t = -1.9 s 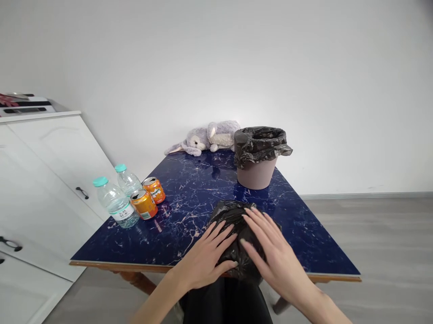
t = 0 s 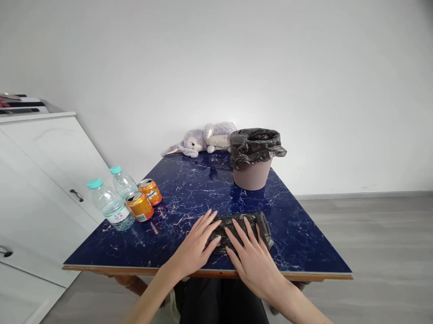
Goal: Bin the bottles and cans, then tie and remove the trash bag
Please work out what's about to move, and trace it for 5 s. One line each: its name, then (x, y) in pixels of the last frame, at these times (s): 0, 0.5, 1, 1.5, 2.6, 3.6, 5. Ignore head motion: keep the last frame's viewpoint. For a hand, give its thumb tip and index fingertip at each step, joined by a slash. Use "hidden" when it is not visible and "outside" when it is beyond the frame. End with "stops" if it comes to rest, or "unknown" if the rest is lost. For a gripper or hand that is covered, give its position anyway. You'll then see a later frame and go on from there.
folded black plastic bag: (240, 231) (261, 213) (273, 209) stops
left hand: (218, 239)/(225, 221) (209, 231)/(208, 217) (210, 233)/(210, 219) (209, 233)/(209, 220) (204, 226)/(210, 210) (204, 227)/(212, 213) (206, 231)/(212, 217)
right hand: (228, 251)/(224, 228) (258, 222)/(252, 209) (253, 246)/(243, 231) (261, 234)/(257, 232) stops

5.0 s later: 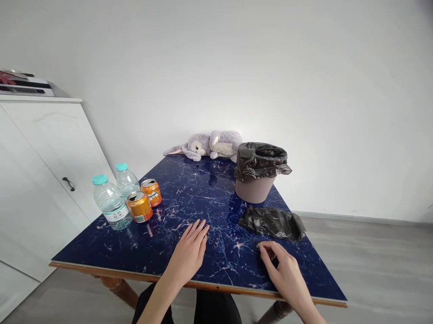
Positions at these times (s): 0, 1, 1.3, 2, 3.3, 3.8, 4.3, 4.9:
mauve plastic waste bin: (256, 180) (256, 180) (256, 180) (255, 182) (217, 203) (215, 206) (214, 211) (214, 211)
black bin liner bag: (261, 160) (261, 160) (261, 160) (257, 163) (217, 185) (214, 188) stops
left hand: (207, 240)/(213, 226) (207, 243)/(211, 229) (206, 242)/(211, 229) (207, 243)/(212, 230) (193, 238)/(200, 235) (187, 234)/(191, 237) (185, 237)/(190, 240) (186, 239)/(191, 242)
right hand: (262, 248)/(258, 249) (279, 185)/(277, 157) (269, 174)/(264, 142) (242, 162)/(260, 169) (211, 196)/(243, 192) (216, 181)/(215, 168) (155, 200)/(140, 180) (91, 226)/(62, 203)

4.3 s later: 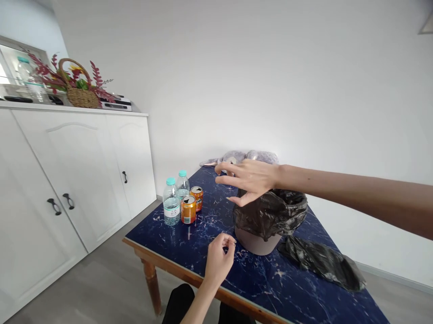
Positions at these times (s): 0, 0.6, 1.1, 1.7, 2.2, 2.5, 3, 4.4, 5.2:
clear bottle with teal cap: (171, 203) (171, 203) (171, 203) (168, 209) (268, 138) (272, 174) (256, 188) hidden hidden
clear bottle with teal cap: (183, 187) (183, 187) (183, 187) (183, 187) (183, 187) (183, 187) (183, 187) (183, 187) (286, 173)
left hand: (232, 241)/(236, 245) (232, 243)/(237, 247) (233, 244)/(237, 247) (233, 242)/(236, 247) (234, 241)/(236, 245) (236, 226)/(232, 232) (243, 222)/(230, 223) (193, 172)/(190, 164) (289, 161)/(292, 151)
right hand: (228, 200)/(217, 182) (172, 211)/(156, 189) (175, 195)/(174, 178) (155, 199)/(165, 192) (283, 109)/(283, 106) (272, 159)/(273, 155) (254, 186)/(253, 182) (301, 260)/(292, 255) (302, 259)/(292, 259)

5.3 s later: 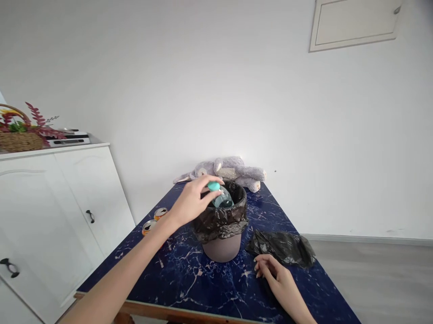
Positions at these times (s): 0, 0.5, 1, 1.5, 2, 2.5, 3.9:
clear bottle with teal cap: (221, 195) (218, 206) (218, 206) (218, 206) (218, 206) (218, 206) hidden
orange soda can: (162, 217) (162, 217) (169, 179) (216, 201) (216, 201) (216, 201) hidden
orange soda can: (150, 229) (150, 229) (150, 229) (150, 229) (152, 238) (212, 181) (220, 202)
left hand: (222, 193)/(225, 186) (173, 197)/(166, 193) (172, 182)/(162, 171) (193, 188)/(197, 185) (159, 233)/(155, 221) (217, 188)/(207, 168) (188, 198)/(188, 198)
right hand: (259, 261)/(255, 263) (260, 261)/(255, 264) (259, 262)/(255, 264) (259, 263)/(255, 265) (260, 262)/(255, 265) (259, 262)/(254, 265) (247, 193)/(252, 189)

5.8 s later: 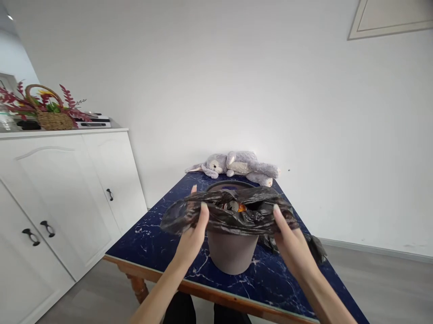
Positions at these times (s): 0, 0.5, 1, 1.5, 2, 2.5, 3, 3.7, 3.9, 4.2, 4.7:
black bin liner bag: (232, 212) (237, 199) (237, 199) (237, 197) (235, 200) (232, 198) (239, 200) (240, 200) (238, 200) (235, 199) (229, 200)
right hand: (272, 212)/(270, 200) (280, 157)/(273, 166) (231, 175)/(247, 188) (248, 176)/(257, 189) unknown

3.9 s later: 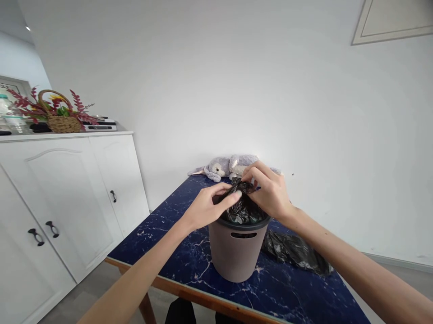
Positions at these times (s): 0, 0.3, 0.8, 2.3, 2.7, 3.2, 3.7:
black bin liner bag: (242, 204) (239, 203) (233, 204) (230, 212) (240, 207) (277, 196) (304, 188)
left hand: (236, 193)/(240, 196) (234, 177)/(238, 183) (224, 177)/(223, 182) (216, 184)/(213, 191) (177, 193)/(180, 198) (177, 231)/(177, 235) (180, 231)/(180, 235)
right hand: (254, 187)/(245, 185) (253, 187)/(242, 188) (246, 196)/(239, 201) (231, 212)/(228, 206) (236, 191)/(238, 194) unknown

